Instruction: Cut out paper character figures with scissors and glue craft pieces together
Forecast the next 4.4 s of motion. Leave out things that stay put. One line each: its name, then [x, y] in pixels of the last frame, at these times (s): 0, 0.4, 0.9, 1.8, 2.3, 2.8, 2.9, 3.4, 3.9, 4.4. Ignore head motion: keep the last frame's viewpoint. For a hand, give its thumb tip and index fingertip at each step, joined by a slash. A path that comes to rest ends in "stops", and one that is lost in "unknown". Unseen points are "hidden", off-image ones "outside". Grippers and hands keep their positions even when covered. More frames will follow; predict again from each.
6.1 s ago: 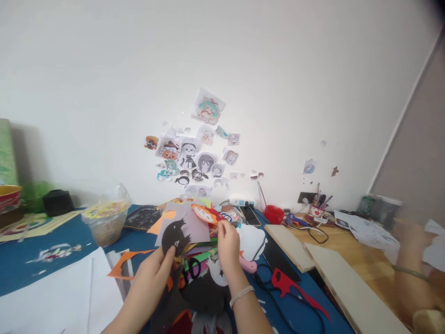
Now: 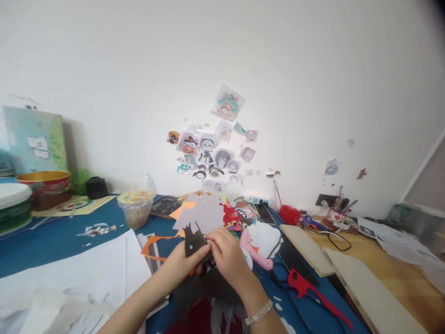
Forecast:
black paper hair cutout: [195, 241] [200, 233] [209, 233] [209, 236] [203, 235] [200, 237] [202, 236] [202, 239] [204, 238] [205, 237]
left hand: [210, 244]/[202, 264] [204, 244]/[206, 240] [203, 242]/[207, 241] [206, 246]/[213, 239] [202, 239]/[203, 249] [202, 241]/[206, 242] [202, 241]/[207, 244] [202, 243]/[206, 250] [208, 241]/[210, 239] [208, 240]/[212, 237]
right hand: [213, 240]/[204, 243] [213, 237]/[208, 246] [211, 238]/[208, 245] [215, 243]/[214, 255] [209, 240]/[207, 241] [210, 239]/[207, 238] [209, 239]/[206, 241] [210, 241]/[207, 248] [213, 241]/[211, 252] [212, 240]/[211, 247]

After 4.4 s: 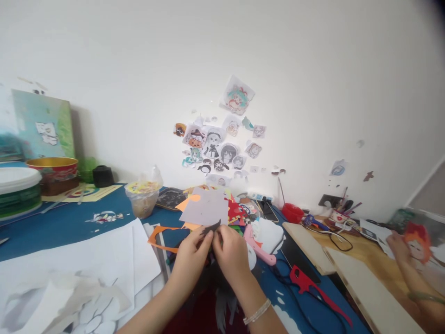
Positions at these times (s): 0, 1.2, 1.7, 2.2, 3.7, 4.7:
black paper hair cutout: [211, 229] [212, 230] [205, 232] [207, 231] [203, 234] [208, 233]
left hand: [215, 233]/[218, 229] [210, 234]/[214, 236] [208, 234]/[210, 238] [208, 235]/[209, 243] [206, 237]/[206, 244] [207, 235]/[211, 241]
right hand: [217, 233]/[216, 240] [214, 234]/[213, 238] [210, 238]/[209, 239] [211, 239]/[208, 241] [213, 234]/[209, 231] [216, 235]/[205, 233]

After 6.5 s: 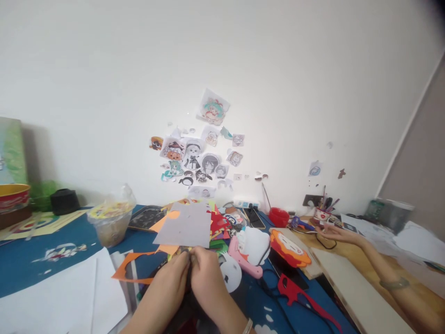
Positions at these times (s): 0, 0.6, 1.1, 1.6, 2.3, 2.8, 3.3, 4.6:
black paper hair cutout: [186, 251] [175, 257] [180, 257] [180, 253] stops
left hand: [186, 262]/[192, 268] [186, 250]/[186, 269] [183, 254]/[185, 269] [183, 257]/[190, 263] [185, 259]/[188, 267] [185, 258]/[191, 263] [187, 261]/[188, 268] [183, 250]/[184, 270]
right hand: [194, 254]/[182, 261] [186, 258]/[178, 266] [189, 256]/[178, 263] [188, 255]/[178, 254] [192, 257]/[180, 258] [194, 254]/[182, 259] [194, 259]/[185, 261] [194, 254]/[187, 253]

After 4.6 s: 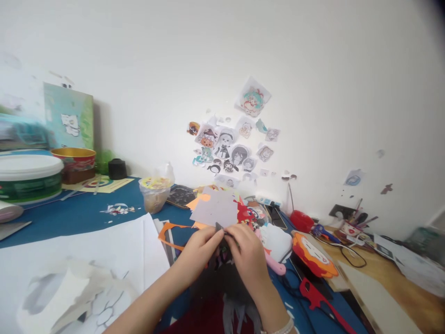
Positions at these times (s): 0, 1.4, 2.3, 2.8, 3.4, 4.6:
black paper hair cutout: [220, 230] [202, 210] [188, 203] [202, 217] [204, 223] [213, 233]
black-handled scissors: hidden hidden [256, 218] [236, 224] [222, 233] [228, 241]
left hand: [222, 229]/[220, 246] [200, 210]/[200, 213] [187, 205]/[188, 215] [199, 210]/[201, 213] [206, 215]/[211, 214] [213, 223]/[217, 226]
right hand: [230, 235]/[223, 232] [222, 242]/[217, 241] [250, 224]/[245, 218] [240, 228]/[237, 212] [220, 246]/[220, 219] [218, 247]/[215, 232]

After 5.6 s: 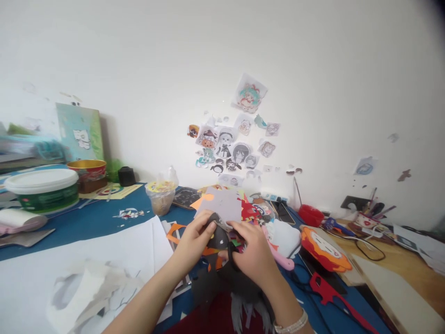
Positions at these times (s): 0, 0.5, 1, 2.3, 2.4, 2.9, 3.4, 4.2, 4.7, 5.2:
black paper hair cutout: [218, 235] [216, 233] [216, 234] [228, 230] [227, 233] [226, 236] [214, 224] stops
black-handled scissors: [230, 238] [229, 238] [227, 240] [248, 228] [244, 228] [245, 227] [236, 229] stops
left hand: [217, 221]/[223, 224] [216, 221]/[222, 225] [216, 222]/[221, 227] [223, 227]/[226, 224] [224, 226]/[225, 227] [228, 229]/[228, 244] [223, 224]/[222, 239] [222, 225]/[218, 237] [219, 223]/[213, 237] [220, 223]/[214, 236]
right hand: [229, 247]/[226, 224] [227, 248]/[222, 228] [222, 250]/[219, 227] [234, 229]/[235, 217] [232, 232]/[233, 219] [233, 234]/[234, 220] [239, 241]/[233, 219] [247, 243]/[237, 219] [238, 239]/[233, 222] [238, 238]/[232, 224]

